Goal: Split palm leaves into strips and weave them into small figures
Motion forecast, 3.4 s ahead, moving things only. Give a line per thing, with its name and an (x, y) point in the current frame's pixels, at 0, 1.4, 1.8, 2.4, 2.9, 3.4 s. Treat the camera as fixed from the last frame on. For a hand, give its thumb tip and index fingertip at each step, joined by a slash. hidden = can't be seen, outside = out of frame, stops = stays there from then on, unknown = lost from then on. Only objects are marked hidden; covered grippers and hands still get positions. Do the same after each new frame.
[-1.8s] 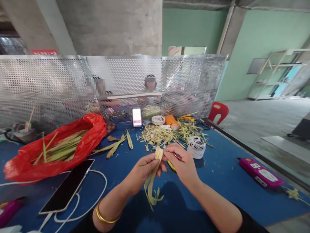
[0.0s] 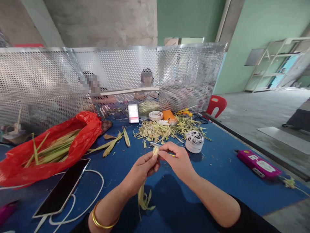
pale green split palm leaf: (143, 186) (143, 157) (142, 166) (140, 183) (145, 185) (144, 182)
left hand: (158, 154)/(161, 163) (132, 143)/(129, 136) (156, 154)/(157, 166) (159, 159)/(160, 166) (160, 158)/(161, 165) (155, 156)/(156, 160)
right hand: (160, 151)/(159, 155) (162, 153)/(160, 156) (159, 156)/(158, 159) (162, 150)/(161, 152) (157, 157)/(157, 158) (161, 153)/(159, 153)

